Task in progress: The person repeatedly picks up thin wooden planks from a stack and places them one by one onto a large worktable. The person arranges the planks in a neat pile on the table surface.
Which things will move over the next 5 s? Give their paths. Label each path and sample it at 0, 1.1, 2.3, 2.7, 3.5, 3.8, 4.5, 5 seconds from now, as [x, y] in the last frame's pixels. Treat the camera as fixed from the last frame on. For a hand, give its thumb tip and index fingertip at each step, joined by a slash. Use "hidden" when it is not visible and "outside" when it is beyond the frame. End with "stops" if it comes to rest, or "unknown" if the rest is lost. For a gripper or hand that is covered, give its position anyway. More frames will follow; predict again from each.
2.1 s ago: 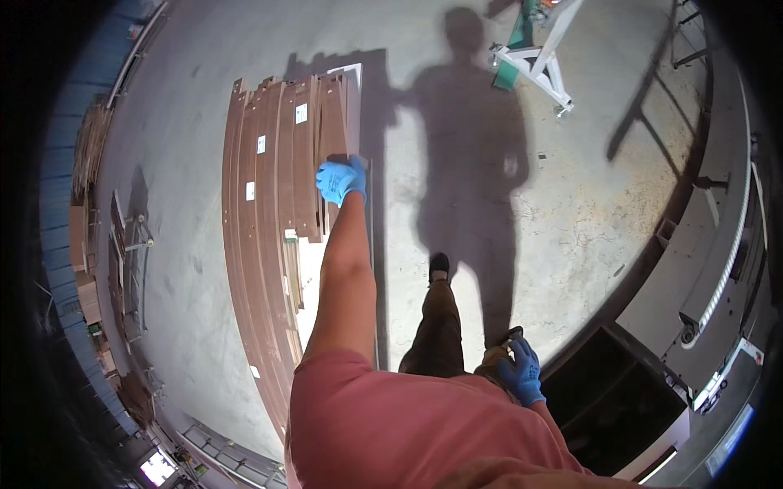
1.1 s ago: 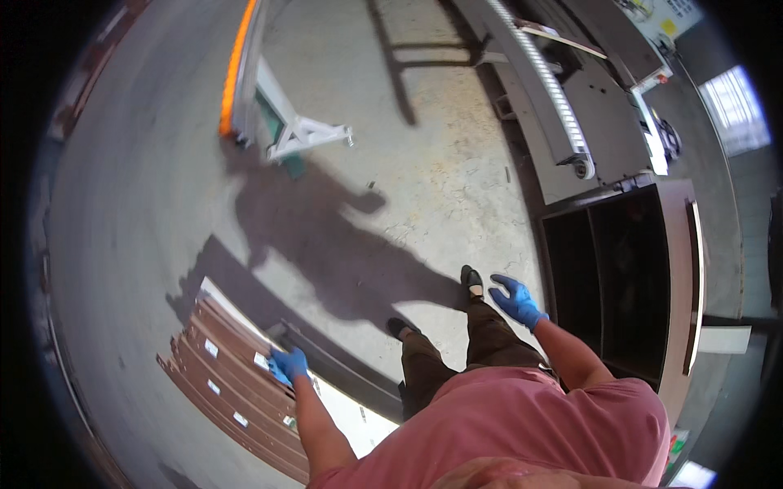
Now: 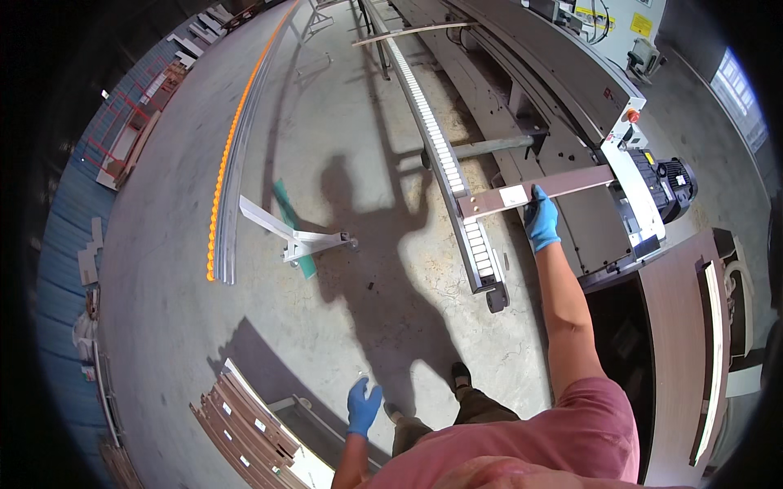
short brown plank: [536, 191] [245, 413] [248, 416] [248, 411] [255, 418] [255, 418] hidden hidden
long brown plank with pale edge: [410, 31] [410, 31] [410, 31] [410, 31] [410, 31] [497, 179] [591, 327] [688, 384]
left hand: [378, 389]/[364, 379] [260, 405]/[259, 414] [265, 412]/[244, 411] [266, 410]/[247, 411] [315, 377]/[289, 367] [380, 396]/[356, 381] [496, 387]/[492, 358] [661, 383]/[682, 357]
right hand: [531, 186]/[527, 186] [355, 449]/[362, 437] [365, 450]/[375, 442] [373, 451]/[384, 442] [497, 281]/[506, 256] [522, 198]/[524, 160] [608, 327]/[611, 307] [685, 384]/[690, 381]

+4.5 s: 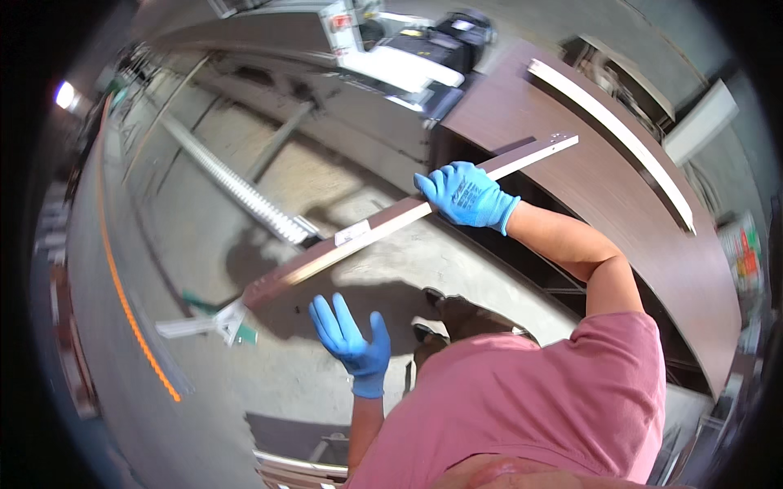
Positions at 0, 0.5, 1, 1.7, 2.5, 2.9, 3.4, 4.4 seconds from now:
long brown plank with pale edge: [422, 205] [630, 170] [625, 144] hidden hidden hidden hidden hidden
bundle of brown planks with pale edges: [624, 132] [624, 132] [626, 136] [607, 184] [418, 486] outside [470, 485] [491, 487]
left hand: [375, 316]/[341, 297] [563, 197]/[562, 159] [591, 150]/[589, 116] [609, 185]/[581, 182] [397, 472]/[368, 483] outside [478, 476]/[463, 477] [513, 476]/[502, 479]
right hand: [440, 193]/[427, 176] [607, 179]/[612, 174] [622, 172]/[633, 135] [617, 210]/[604, 184] [423, 474]/[405, 473] outside [492, 478]/[474, 467] [508, 486]/[509, 480]

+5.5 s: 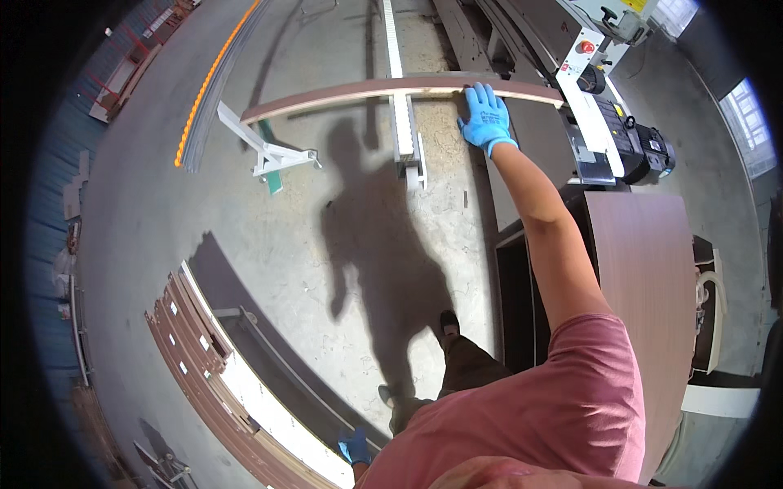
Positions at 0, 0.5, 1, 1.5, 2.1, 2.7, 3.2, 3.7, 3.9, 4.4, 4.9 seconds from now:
long brown plank with pale edge: [410, 86] [425, 112] [512, 181] [665, 313] [660, 341] [663, 334] [653, 341] [648, 337] [646, 336] [642, 326] [641, 331]
long brown plank with pale edge: hidden outside outside outside outside outside outside outside outside [402, 79] [424, 122]
left hand: [357, 428]/[348, 429] [343, 348]/[327, 344] [431, 159]/[415, 107] [633, 276]/[662, 257] [646, 312]/[659, 301] [645, 309]/[667, 291] [603, 293]/[624, 257] [500, 186]/[499, 145] [468, 145]/[468, 104] [453, 96]/[463, 62] [463, 124]/[474, 112]
right hand: [462, 120]/[469, 88] [461, 121]/[467, 107] [566, 253]/[573, 232] [630, 397]/[636, 395] [630, 410]/[637, 407] [638, 370]/[645, 372] [639, 370]/[647, 369] [637, 372]/[646, 370] [637, 375]/[646, 372] stops

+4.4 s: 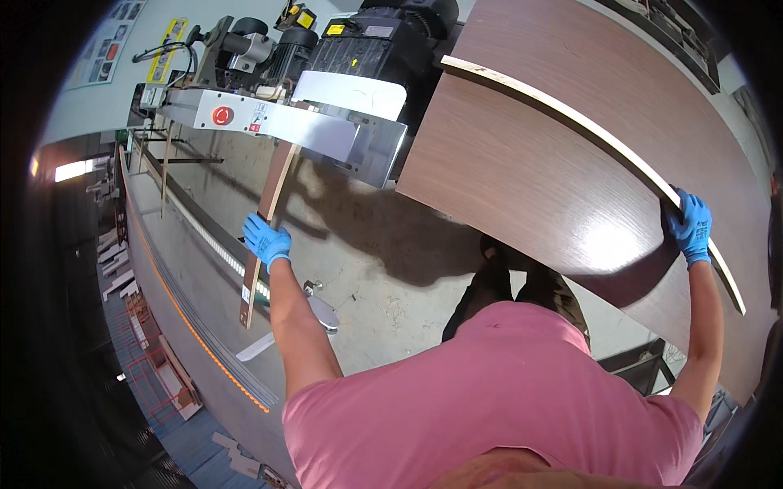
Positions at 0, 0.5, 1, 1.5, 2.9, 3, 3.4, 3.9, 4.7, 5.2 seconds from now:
long brown plank with pale edge: [621, 149] [626, 154] [669, 195] [688, 215] [637, 168] [630, 161] [625, 150] [630, 140] stops
long brown plank with pale edge: [263, 229] [305, 233] [371, 251] [602, 245] [620, 164] [615, 157] [608, 150] [610, 137] [620, 143] [617, 139]
long brown plank with pale edge: [165, 169] [165, 169] [165, 169] [165, 169] [165, 169] [165, 169] [165, 169] [165, 169] [257, 248] [349, 293]
left hand: [281, 229]/[250, 212] [304, 247]/[295, 232] [388, 303]/[385, 270] [624, 257]/[637, 239] [611, 196]/[614, 161] [581, 208]/[576, 174] [448, 240]/[412, 225] [317, 239]/[278, 238] [283, 227]/[259, 209] [328, 269]/[318, 239]
right hand: [672, 206]/[677, 189] [670, 205]/[676, 188] [667, 206]/[679, 191] [678, 285]/[685, 269] [667, 218]/[681, 202] [668, 218]/[682, 202] [673, 220]/[686, 197] [691, 221]/[702, 199] stops

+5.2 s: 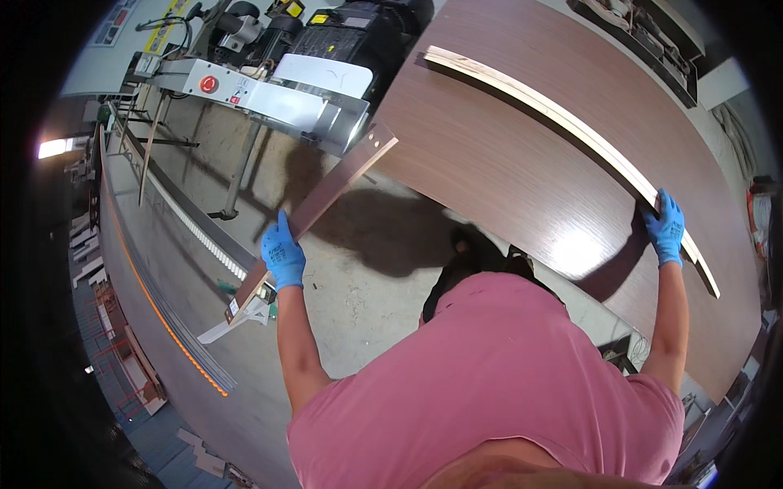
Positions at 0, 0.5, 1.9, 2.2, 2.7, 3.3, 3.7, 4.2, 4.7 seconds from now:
long brown plank with pale edge: [596, 138] [595, 164] [595, 164] [595, 164] [585, 154] [591, 147] [591, 138] stops
long brown plank with pale edge: [576, 132] [575, 153] [575, 153] [575, 153] [573, 148] [573, 142] [572, 134] [576, 132] [578, 135]
long brown plank with pale edge: [296, 226] [552, 267] [638, 212] [647, 205] [617, 177] [584, 155] [564, 140] [566, 137] [573, 143]
long brown plank with pale edge: [148, 147] [148, 147] [148, 147] [148, 147] [148, 147] [148, 147] [231, 209] [238, 207] [303, 228]
left hand: [287, 240]/[281, 210] [416, 241]/[433, 211] [561, 181]/[579, 164] [593, 182]/[597, 168] [591, 180]/[605, 129] [596, 183]/[601, 133] [286, 175]/[249, 165] [256, 194]/[238, 178] [299, 230]/[290, 207]
right hand: [649, 209]/[661, 190] [605, 259]/[618, 217] [682, 296]/[685, 299] [691, 285]/[708, 288] [638, 218]/[659, 189] [616, 193]/[638, 163] [623, 193]/[643, 166] [631, 198]/[650, 172] [622, 191]/[641, 167]

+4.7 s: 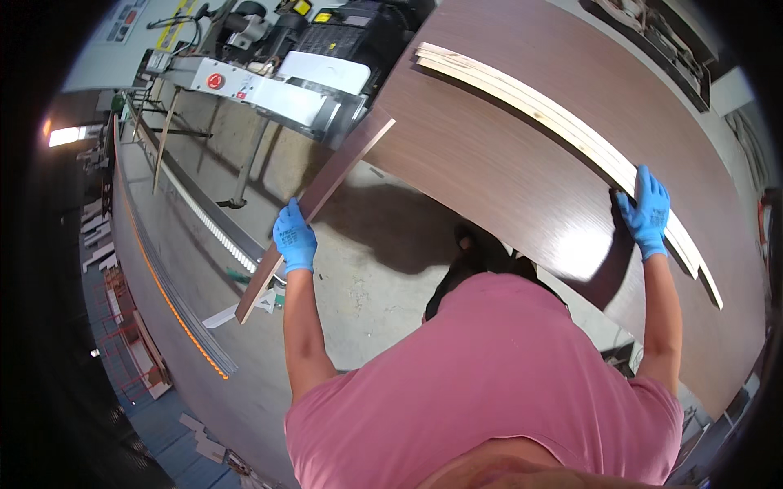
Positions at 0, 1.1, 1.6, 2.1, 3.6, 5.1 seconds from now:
long brown plank with pale edge: [596, 138] [626, 168] [626, 168] [607, 149] [600, 126] [610, 148]
long brown plank with pale edge: [577, 133] [603, 156] [603, 156] [585, 140] [581, 124] [590, 141]
long brown plank with pale edge: [570, 141] [596, 163] [596, 163] [580, 147] [574, 131] [584, 147]
long brown plank with pale edge: [300, 218] [644, 232] [644, 212] [614, 179] [555, 137] [609, 182]
long brown plank with pale edge: [163, 141] [163, 141] [163, 141] [163, 141] [227, 193] [458, 348]
left hand: [300, 220]/[291, 198] [606, 219]/[608, 212] [612, 208]/[622, 193] [607, 197]/[626, 156] [257, 197]/[232, 182] [399, 319]/[411, 324]
right hand: [621, 191]/[641, 167] [648, 269]/[658, 264] [656, 253]/[665, 249] [615, 201]/[643, 168] [636, 208]/[661, 176] [618, 197]/[644, 169]

